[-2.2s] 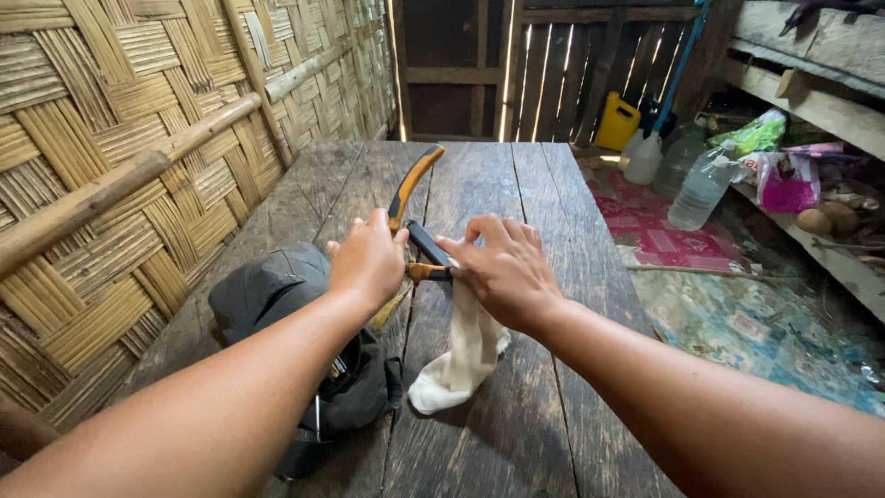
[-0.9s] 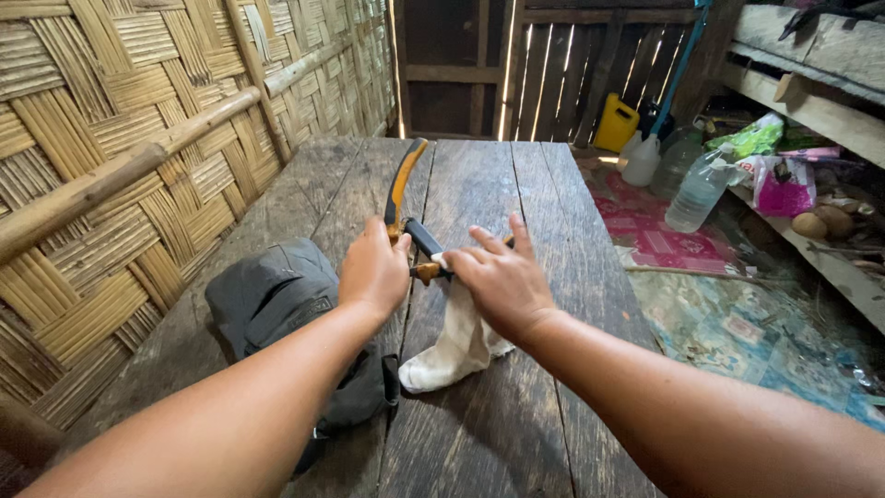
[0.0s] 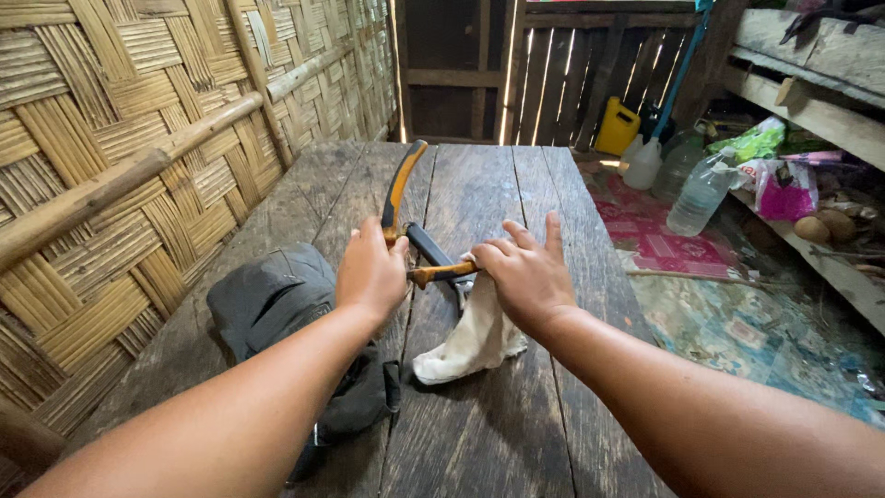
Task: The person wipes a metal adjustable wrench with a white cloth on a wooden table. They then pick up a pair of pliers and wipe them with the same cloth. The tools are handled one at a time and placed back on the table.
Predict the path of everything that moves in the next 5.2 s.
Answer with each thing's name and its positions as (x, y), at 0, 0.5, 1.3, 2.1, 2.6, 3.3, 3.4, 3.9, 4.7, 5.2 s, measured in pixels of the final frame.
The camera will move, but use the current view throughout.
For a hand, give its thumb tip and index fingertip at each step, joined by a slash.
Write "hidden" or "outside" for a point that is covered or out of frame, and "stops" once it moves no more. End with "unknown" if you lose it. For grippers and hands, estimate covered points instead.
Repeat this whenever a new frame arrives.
pliers with orange and black handles: (412, 271) (419, 262) (419, 255) (408, 250) (409, 253) (414, 268) (414, 269) (417, 269) (410, 269) (409, 267)
white cloth: (478, 326) (463, 330) (459, 331) (455, 329) (460, 328) (462, 331) (471, 331) (473, 328) (466, 325) (481, 318)
right hand: (493, 264)/(477, 255) (469, 268)/(451, 253) (461, 272)/(443, 245) (435, 277)/(418, 259) (440, 285)/(424, 262) (460, 273)/(442, 258) (471, 270)/(455, 260) (474, 269)/(459, 259) (467, 265)/(451, 246) (495, 261)/(474, 241)

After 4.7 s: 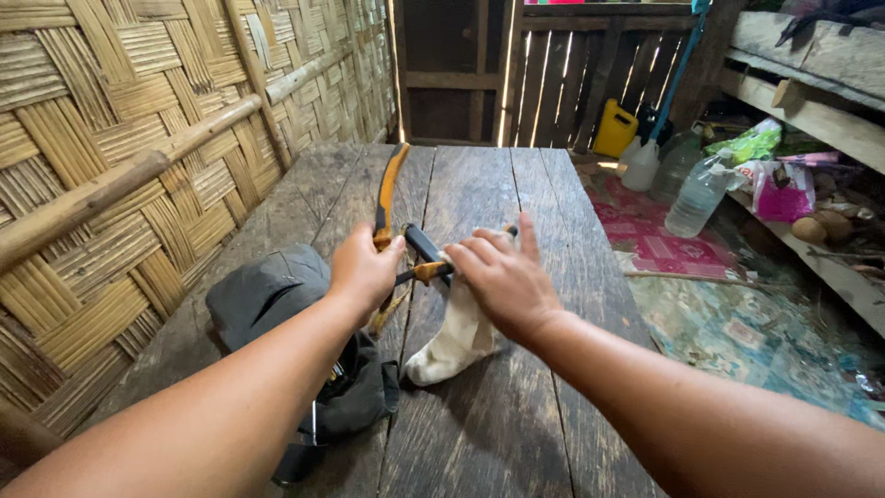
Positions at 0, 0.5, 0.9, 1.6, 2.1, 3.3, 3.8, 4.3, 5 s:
pliers with orange and black handles: (408, 271) (407, 269) (407, 285) (430, 274) (433, 256) (431, 258) (432, 251) (434, 251) (442, 265)
white cloth: (463, 326) (479, 319) (481, 310) (502, 330) (474, 313) (473, 312) (480, 296) (482, 294) (487, 302)
left hand: (401, 240)/(383, 236) (403, 237)/(387, 228) (409, 254)/(392, 244) (438, 266)/(428, 252) (430, 262)/(431, 227) (429, 272)/(427, 231) (421, 250)/(395, 211) (426, 263)/(430, 244) (435, 280)/(441, 280)
right hand: (464, 267)/(448, 247) (492, 263)/(471, 243) (499, 246)/(498, 247) (441, 243)/(444, 230) (487, 241)/(471, 210) (476, 247)/(457, 229) (487, 243)/(474, 218) (492, 241)/(476, 218) (495, 253)/(469, 234)

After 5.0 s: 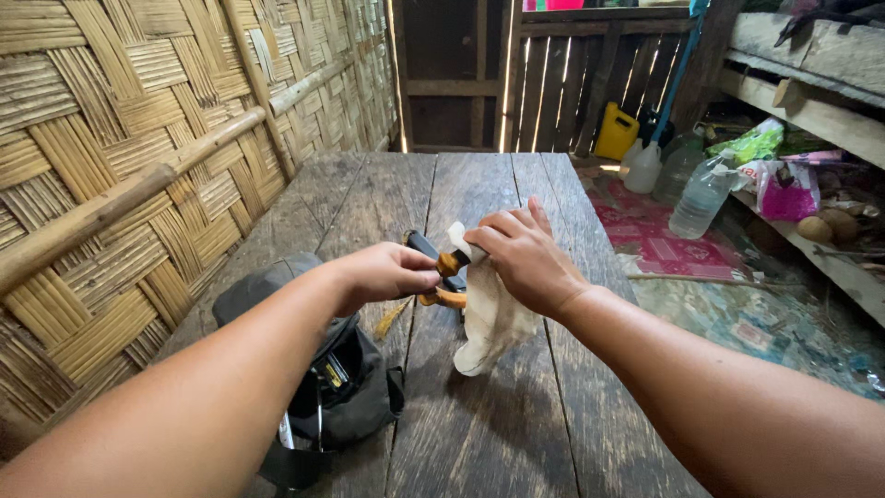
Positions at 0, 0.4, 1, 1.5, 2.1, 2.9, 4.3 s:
pliers with orange and black handles: (442, 267) (442, 259) (434, 248) (420, 236) (421, 237) (414, 255) (429, 258)
white cloth: (488, 303) (488, 300) (479, 298) (460, 297) (463, 300) (480, 302) (481, 306)
left hand: (436, 281)/(442, 282) (443, 274)/(442, 268) (428, 257)/(426, 258) (409, 252)/(412, 246) (402, 243)/(416, 230) (405, 225)/(404, 252) (449, 296)/(442, 232)
right hand: (494, 254)/(468, 236) (493, 249)/(470, 229) (483, 239)/(463, 224) (461, 243)/(443, 225) (472, 255)/(460, 224) (477, 250)/(463, 242) (480, 258)/(468, 251)

